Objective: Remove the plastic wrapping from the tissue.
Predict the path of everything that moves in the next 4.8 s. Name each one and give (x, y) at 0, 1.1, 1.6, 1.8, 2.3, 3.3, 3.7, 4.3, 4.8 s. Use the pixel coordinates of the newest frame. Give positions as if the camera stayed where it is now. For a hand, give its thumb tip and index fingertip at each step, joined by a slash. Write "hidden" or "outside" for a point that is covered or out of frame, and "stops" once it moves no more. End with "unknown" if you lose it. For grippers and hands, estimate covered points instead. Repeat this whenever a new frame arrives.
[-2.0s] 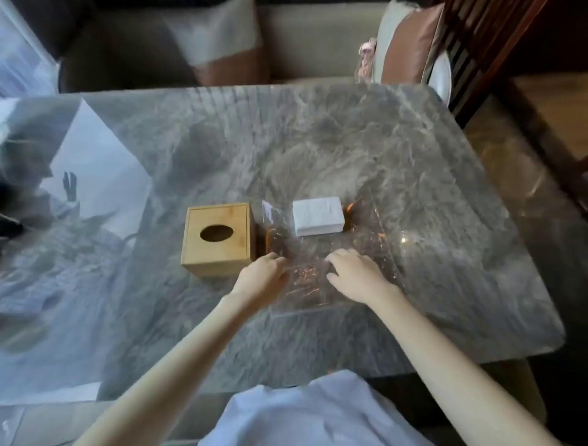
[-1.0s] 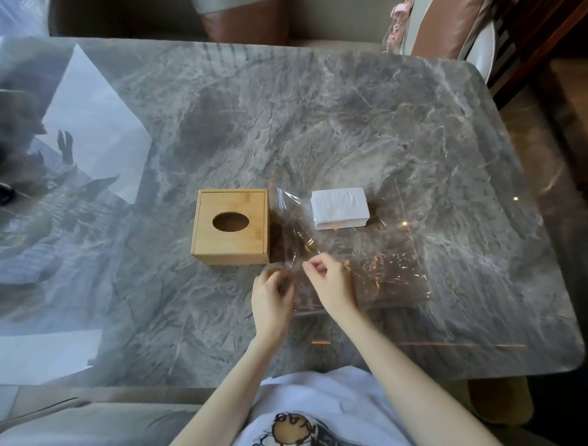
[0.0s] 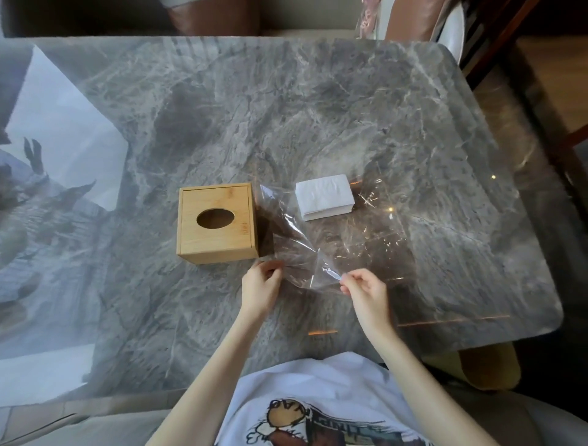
clear plastic wrapping: (335, 235) (339, 230) (336, 237) (337, 239) (339, 233) (337, 242) (346, 251) (349, 268) (344, 265)
left hand: (277, 268)/(283, 262) (331, 274)/(320, 243) (328, 266)/(324, 245) (340, 263)/(327, 249) (356, 274)/(350, 242) (354, 256)/(355, 234) (358, 256)/(354, 233) (358, 259)/(355, 234) (349, 274)/(341, 237)
right hand: (343, 278)/(342, 283) (334, 258)/(335, 263) (360, 293)/(360, 300) (362, 295)/(360, 302) (372, 257)/(373, 269) (399, 273)/(400, 279) (415, 296)/(417, 298) (414, 347)/(419, 349) (402, 276)/(401, 261)

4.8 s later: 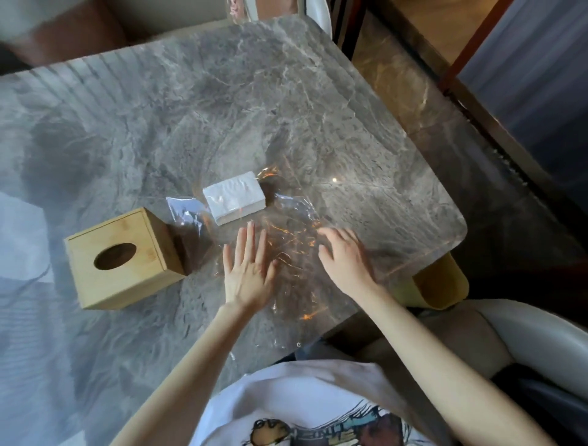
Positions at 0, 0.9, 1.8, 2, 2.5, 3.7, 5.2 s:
clear plastic wrapping: (271, 253) (252, 226) (257, 226) (257, 223) (259, 219) (262, 210) (259, 204)
white tissue stack: (234, 198) (234, 198) (231, 175) (232, 175) (237, 170) (256, 205) (270, 221)
left hand: (275, 260)/(261, 227) (238, 222)/(209, 205) (170, 188)/(168, 191) (173, 188)/(177, 193) (168, 188)/(172, 191) (168, 194)/(175, 193) (191, 220)/(205, 218)
right hand: (323, 244)/(320, 231) (267, 216)/(276, 184) (280, 154)/(280, 156) (283, 156)/(282, 157) (303, 149)/(300, 146) (308, 146)/(305, 145) (315, 164)/(308, 169)

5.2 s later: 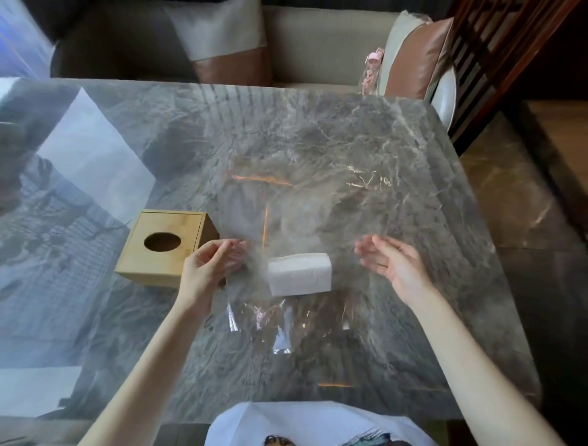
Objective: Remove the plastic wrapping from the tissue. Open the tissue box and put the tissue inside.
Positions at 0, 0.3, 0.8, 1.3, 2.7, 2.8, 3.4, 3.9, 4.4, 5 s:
white tissue stack: (300, 274) (300, 279) (300, 273) (305, 265) (303, 267) (303, 267) (288, 267) stops
left hand: (231, 241)/(244, 244) (233, 235)/(243, 238) (241, 263)/(243, 259) (242, 267)/(250, 267) (235, 283)/(239, 285) (235, 284)/(238, 286) (180, 242)/(184, 230) (144, 277)/(137, 225) (130, 269)/(139, 222) (138, 179)/(139, 212)
right hand: (370, 239)/(361, 240) (366, 230)/(358, 231) (352, 260)/(350, 257) (368, 258)/(363, 252) (365, 284)/(362, 283) (364, 283)/(364, 282) (278, 245)/(281, 227) (170, 273)/(188, 228) (159, 260)/(195, 234) (157, 179)/(198, 210)

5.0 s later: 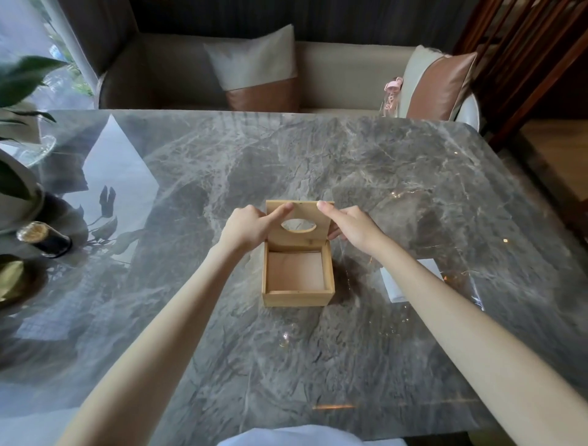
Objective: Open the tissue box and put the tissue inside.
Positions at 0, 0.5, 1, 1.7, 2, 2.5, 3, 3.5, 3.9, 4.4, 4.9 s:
clear plastic wrapping: (409, 257) (409, 257) (409, 257) (409, 257) (408, 265) (394, 263) (399, 276) (412, 260) stops
white tissue stack: (412, 280) (412, 280) (412, 280) (412, 280) (412, 280) (413, 284) (435, 327) (422, 307) (332, 293) (301, 257) (297, 268)
left hand: (293, 204)/(270, 235) (286, 217)/(270, 233) (386, 280)/(380, 250) (394, 300)/(391, 274) (407, 301)/(388, 267) (385, 313)/(359, 277) (382, 307)/(356, 281) (377, 266)/(403, 292) (314, 283)/(315, 287) (285, 247)/(275, 264) (281, 258)/(273, 270)
right hand: (315, 203)/(325, 230) (336, 218)/(340, 227) (430, 303)/(434, 273) (439, 331)/(443, 315) (431, 292)/(452, 279) (408, 285)/(417, 283) (439, 324)/(434, 319) (426, 296)/(424, 293) (345, 282)/(337, 279) (316, 242)/(322, 256) (308, 255)/(320, 260)

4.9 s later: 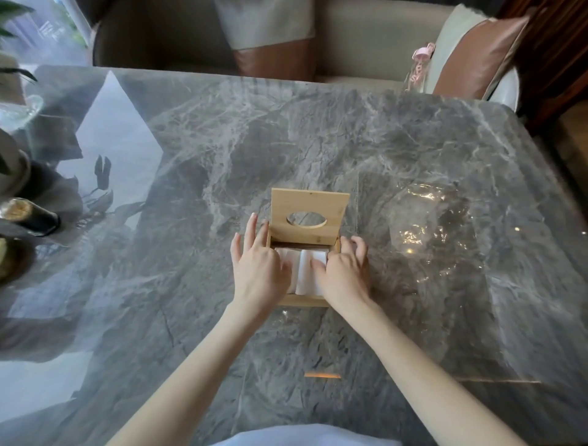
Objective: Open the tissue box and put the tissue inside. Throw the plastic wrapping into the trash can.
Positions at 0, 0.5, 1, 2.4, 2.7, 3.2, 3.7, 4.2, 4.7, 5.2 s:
wooden tissue box: (303, 256) (303, 256) (303, 256) (305, 257) (305, 261) (304, 275) (303, 270) stops
left hand: (284, 256)/(275, 268) (280, 254)/(270, 259) (284, 270)/(281, 256) (286, 210)/(282, 171) (280, 212)/(278, 194) (277, 275)/(277, 268) (279, 302)/(276, 292) (296, 270)/(289, 267) (391, 248)/(387, 229) (377, 251)/(368, 236)
right hand: (315, 254)/(327, 258) (311, 259)/(327, 260) (321, 267)/(328, 254) (341, 219)/(338, 181) (341, 231)/(338, 211) (340, 278)/(335, 265) (330, 315)/(327, 294) (340, 287)/(336, 285) (481, 264)/(473, 250) (478, 270)/(468, 253)

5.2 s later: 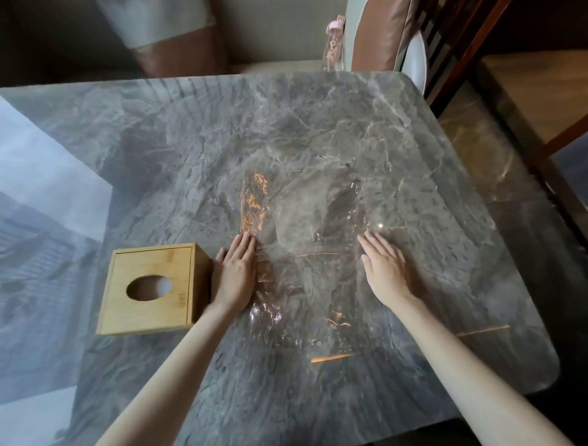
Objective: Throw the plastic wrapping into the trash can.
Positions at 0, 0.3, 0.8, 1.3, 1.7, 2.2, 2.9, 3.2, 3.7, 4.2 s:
clear plastic wrapping: (306, 256) (308, 260) (301, 264) (246, 254) (238, 262) (230, 301) (213, 318) (240, 340) (361, 350) outside
left hand: (254, 254)/(253, 237) (255, 260)/(254, 261) (237, 246)/(239, 244) (203, 234)/(185, 186) (207, 283)/(206, 241) (167, 264)/(176, 227) (176, 276)/(177, 265) (199, 282)/(207, 288) (320, 294)/(328, 298) (566, 356)/(562, 347)
right hand: (364, 255)/(360, 237) (367, 256)/(364, 254) (371, 257)/(369, 253) (308, 262)/(303, 256) (294, 247)/(288, 245) (294, 252)/(289, 239) (289, 284)/(286, 282) (322, 285)/(318, 288) (418, 341)/(422, 331) outside

